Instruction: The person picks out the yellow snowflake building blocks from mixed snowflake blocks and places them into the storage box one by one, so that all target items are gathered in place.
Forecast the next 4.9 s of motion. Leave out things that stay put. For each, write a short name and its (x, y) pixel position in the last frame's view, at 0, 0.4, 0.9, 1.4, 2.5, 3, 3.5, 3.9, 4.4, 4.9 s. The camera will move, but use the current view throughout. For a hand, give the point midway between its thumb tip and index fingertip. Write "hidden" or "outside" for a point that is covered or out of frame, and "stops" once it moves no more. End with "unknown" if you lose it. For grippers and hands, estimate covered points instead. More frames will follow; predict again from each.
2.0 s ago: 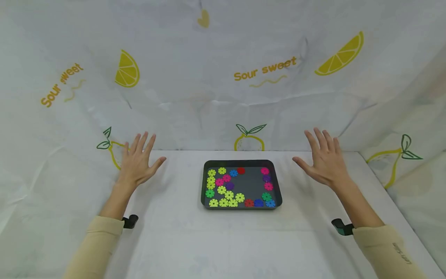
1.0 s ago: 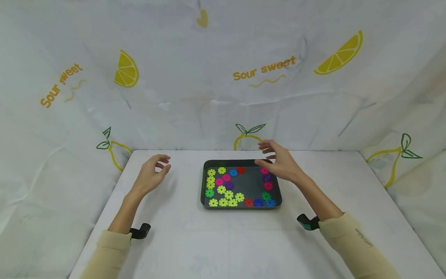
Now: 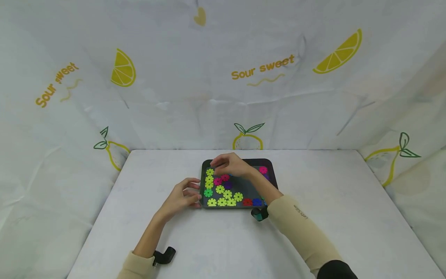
yellow snowflake block: (210, 172) (209, 172) (209, 172) (209, 171) (205, 172) (205, 173) (208, 164) (217, 155) (239, 144) (267, 143)
right hand: (218, 169) (215, 172) (215, 172) (214, 172) (210, 174) (209, 175) (212, 166) (220, 156) (244, 146) (273, 145)

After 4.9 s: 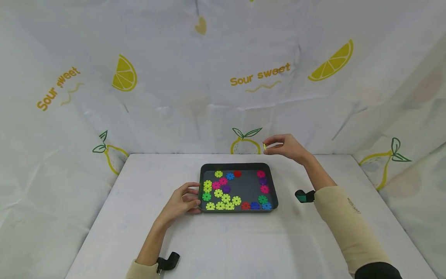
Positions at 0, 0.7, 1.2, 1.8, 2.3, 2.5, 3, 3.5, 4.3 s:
yellow snowflake block: (265, 146) (285, 163) (289, 169) stops
right hand: (270, 149) (291, 164) (297, 169) (297, 170) (290, 161) (285, 158) (265, 154) (246, 157) (226, 166)

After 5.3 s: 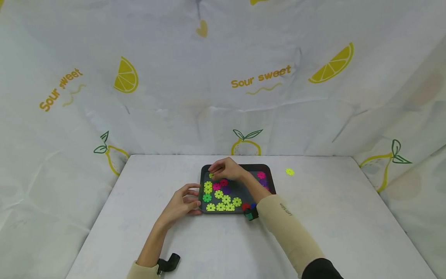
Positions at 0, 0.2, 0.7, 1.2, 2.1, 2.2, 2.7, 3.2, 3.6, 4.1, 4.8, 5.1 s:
yellow snowflake block: (212, 175) (209, 175) (209, 175) (206, 178) (206, 177) (207, 174) (217, 159) (235, 152) (253, 149) (279, 151) (302, 165) (302, 168)
right hand: (216, 175) (214, 176) (216, 177) (211, 178) (209, 178) (210, 175) (221, 161) (240, 154) (258, 150) (284, 152) (307, 165) (307, 168)

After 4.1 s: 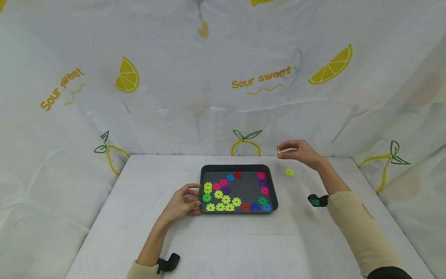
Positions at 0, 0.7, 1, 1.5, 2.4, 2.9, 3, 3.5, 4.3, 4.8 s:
yellow snowflake block: (279, 151) (302, 166) (302, 168) (297, 171) stops
right hand: (284, 152) (306, 166) (306, 169) (305, 169) (290, 159) (274, 155) (269, 156) (247, 163) (217, 174) (212, 181)

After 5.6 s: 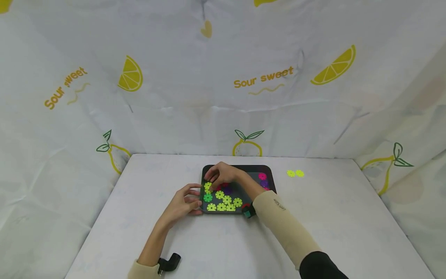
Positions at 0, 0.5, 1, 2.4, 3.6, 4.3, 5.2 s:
yellow snowflake block: (208, 186) (208, 186) (208, 186) (208, 186) (208, 186) (209, 181) (239, 154)
right hand: (213, 185) (213, 185) (213, 186) (213, 188) (213, 189) (213, 183) (246, 157)

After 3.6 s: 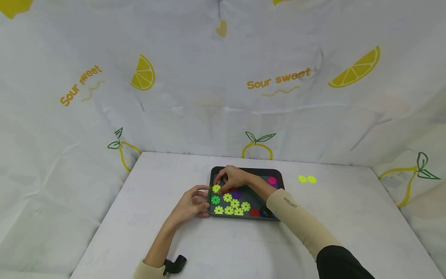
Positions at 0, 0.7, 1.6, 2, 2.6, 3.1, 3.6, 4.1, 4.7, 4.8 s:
yellow snowflake block: (217, 188) (217, 183) (250, 157) (274, 156) (304, 162) (317, 171) (322, 177) stops
right hand: (221, 191) (222, 185) (256, 160) (280, 159) (310, 165) (324, 173) (327, 179) (327, 177) (321, 173) (317, 169)

